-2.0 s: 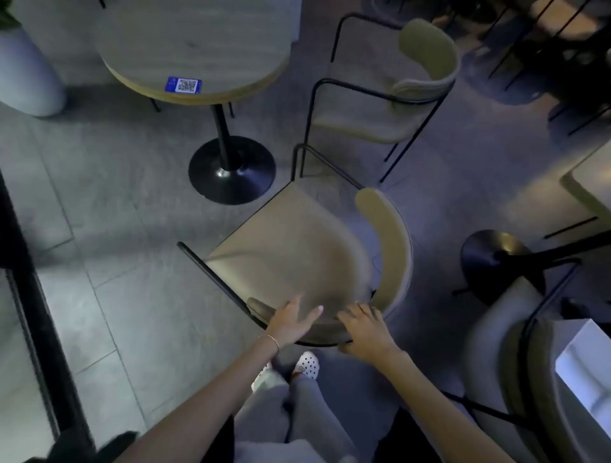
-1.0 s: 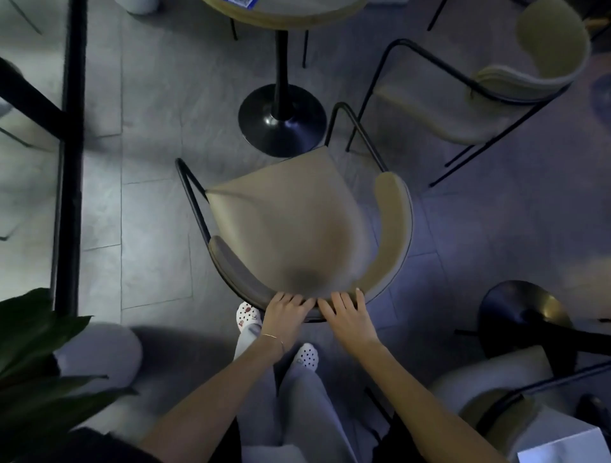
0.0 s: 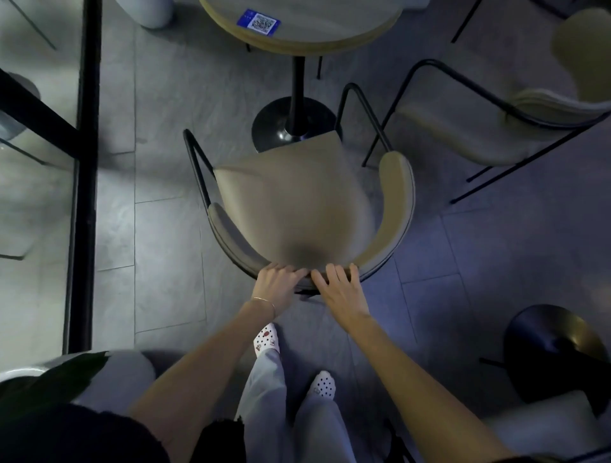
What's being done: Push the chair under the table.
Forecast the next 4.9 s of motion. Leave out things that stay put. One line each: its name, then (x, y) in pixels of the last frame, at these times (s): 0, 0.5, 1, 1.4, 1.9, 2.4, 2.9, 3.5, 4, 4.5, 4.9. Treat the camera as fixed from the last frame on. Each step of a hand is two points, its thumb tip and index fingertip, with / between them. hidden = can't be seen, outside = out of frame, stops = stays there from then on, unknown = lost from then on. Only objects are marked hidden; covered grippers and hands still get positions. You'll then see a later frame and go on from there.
beige armchair with black frame: (298, 205) (294, 176) (294, 177) (355, 154) stops
beige armchair with black frame: (487, 110) (487, 110) (487, 110) (487, 110) (487, 110) (487, 110) (487, 110) (487, 110) (487, 110) (501, 98) (515, 89)
left hand: (294, 278)/(307, 263) (282, 245)/(293, 235) (289, 245)/(295, 231) (336, 235)/(333, 196) (463, 170)/(462, 126) (566, 121)/(567, 82) (608, 101)/(605, 71) outside/(608, 73) outside/(590, 78) outside/(594, 102) outside/(597, 115)
right hand: (343, 318)/(324, 280) (330, 258)/(311, 233) (318, 256)/(309, 226) (357, 242)/(361, 207) (485, 173)/(492, 137) (586, 131)/(599, 105) outside outside outside outside outside

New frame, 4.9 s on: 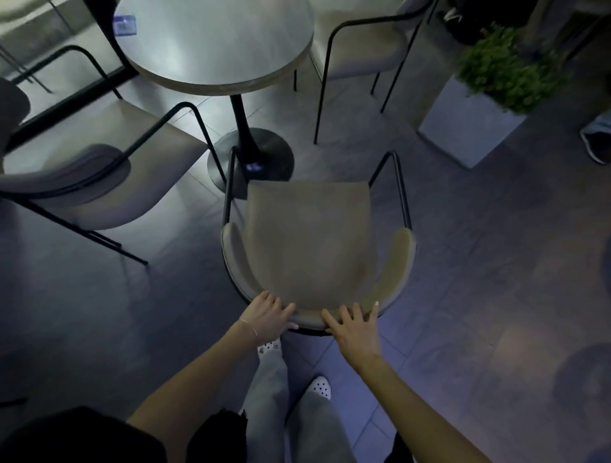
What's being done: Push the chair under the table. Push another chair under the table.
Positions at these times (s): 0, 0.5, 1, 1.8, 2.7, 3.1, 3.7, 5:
beige armchair with black frame: (311, 246) (306, 237) (304, 230) (307, 226) (299, 210) (296, 202) (296, 206) (288, 190)
left hand: (294, 324)/(276, 317) (280, 314)/(265, 307) (252, 240)/(251, 212) (225, 214)/(223, 174) (221, 191)/(213, 157) (221, 179)/(211, 143) (224, 183)/(212, 154) (433, 104)/(416, 72)
right hand: (348, 368)/(338, 334) (327, 340)/(326, 319) (338, 256)/(359, 255) (387, 232)/(403, 219) (375, 194)/(386, 181) (369, 178)/(382, 166) (368, 186)/(376, 167) (469, 107)/(472, 75)

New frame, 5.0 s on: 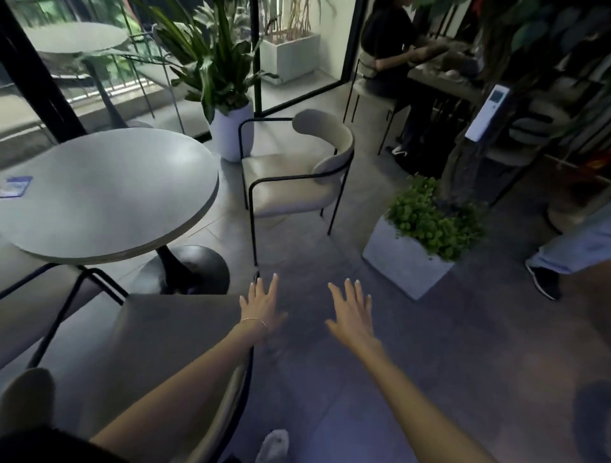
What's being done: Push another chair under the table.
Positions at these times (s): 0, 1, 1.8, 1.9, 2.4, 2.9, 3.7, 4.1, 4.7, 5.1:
beige armchair with black frame: (291, 179) (291, 179) (291, 179) (295, 173) (296, 174) (293, 170) (268, 168) (269, 161) (278, 150) (275, 159)
left hand: (287, 310)/(272, 270) (334, 179)/(314, 164) (307, 160)/(284, 169) (307, 163)/(283, 173) (296, 173)/(275, 176) (287, 176)/(265, 182) (258, 188)/(235, 194) (261, 183)/(238, 191) (269, 174)/(252, 189) (284, 170)/(272, 187)
right hand: (328, 316)/(333, 278) (357, 172)/(353, 156) (340, 140)/(338, 126) (340, 137)/(341, 121) (337, 129)/(340, 116) (334, 131)/(336, 120) (308, 136)/(309, 124) (302, 140)/(297, 127) (276, 139)/(261, 135) (280, 120)/(266, 116)

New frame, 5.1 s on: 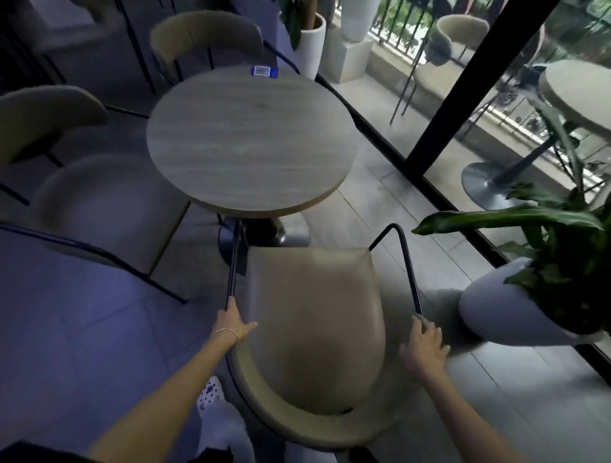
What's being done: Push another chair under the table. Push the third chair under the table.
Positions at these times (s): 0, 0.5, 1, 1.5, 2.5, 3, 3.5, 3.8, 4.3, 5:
beige armchair with black frame: (317, 325) (322, 330) (302, 342) (292, 339) (289, 229) stops
left hand: (257, 323)/(228, 295) (245, 337)/(222, 310) (219, 355)/(197, 328) (205, 354)/(191, 330) (367, 288)/(340, 263) (414, 214)/(386, 195) (393, 123)/(367, 114) (373, 92)/(349, 84) (343, 51)/(320, 49) (276, 12)/(262, 19)
right hand: (404, 346)/(416, 318) (410, 352)/(431, 321) (391, 354)/(410, 319) (384, 346)/(396, 316) (415, 290)/(413, 257) (434, 217)/(425, 192) (409, 134)/(398, 114) (393, 102)/(382, 86) (356, 42)/(342, 31) outside

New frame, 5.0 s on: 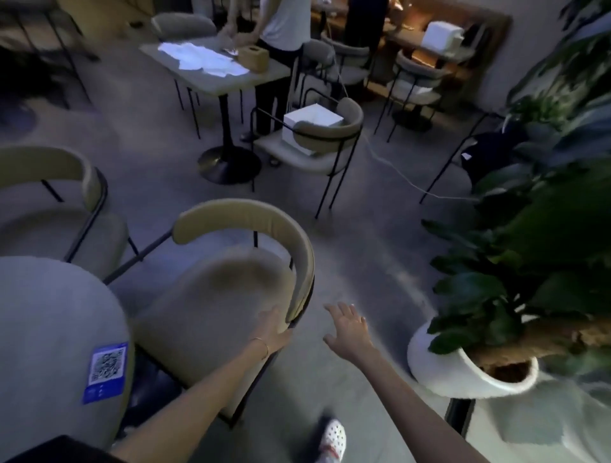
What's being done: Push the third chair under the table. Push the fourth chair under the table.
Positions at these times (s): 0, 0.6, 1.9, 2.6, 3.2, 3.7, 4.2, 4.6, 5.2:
beige armchair with black frame: (220, 315) (220, 315) (236, 307) (230, 313) (230, 336) (221, 360) (209, 373) (202, 378) (185, 400)
left hand: (292, 329)/(280, 308) (289, 246)/(263, 248) (316, 237)/(292, 247) (310, 251)/(292, 250) (322, 295)/(303, 284) (317, 346)/(299, 325) (306, 380)/(291, 354) (301, 389)/(285, 366) (271, 307)/(250, 314)
right hand: (325, 335)/(327, 303) (306, 231)/(295, 220) (292, 221)/(282, 234) (285, 227)/(275, 239) (301, 261)/(295, 269) (302, 299)/(293, 308) (304, 326)/(288, 332) (309, 334)/(289, 339) (269, 289)/(263, 293)

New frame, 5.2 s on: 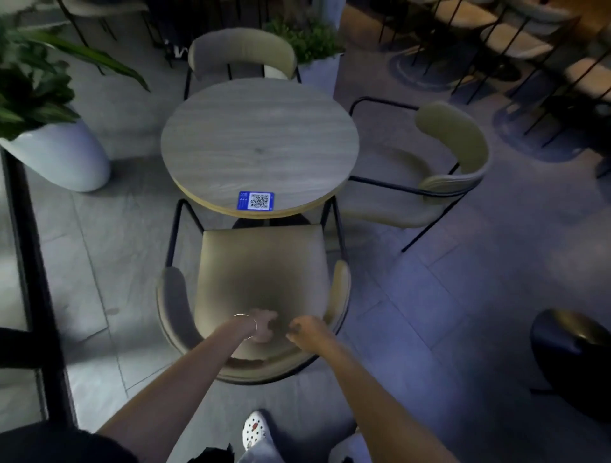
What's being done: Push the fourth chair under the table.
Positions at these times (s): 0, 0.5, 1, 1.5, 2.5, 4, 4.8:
beige armchair with black frame: (396, 183) (396, 183) (396, 183) (396, 183) (396, 183) (398, 168) (380, 158)
left hand: (270, 333)/(275, 313) (414, 282)/(401, 247) (469, 223)/(453, 196) (484, 189)/(466, 172) (482, 137)/(454, 140) (484, 130)/(469, 146) (456, 111)/(451, 120)
right hand: (288, 333)/(292, 329) (426, 279)/(418, 270) (499, 223)/(497, 207) (521, 184)/(517, 173) (492, 127)/(478, 122) (446, 108)/(434, 92) (417, 94)/(403, 80)

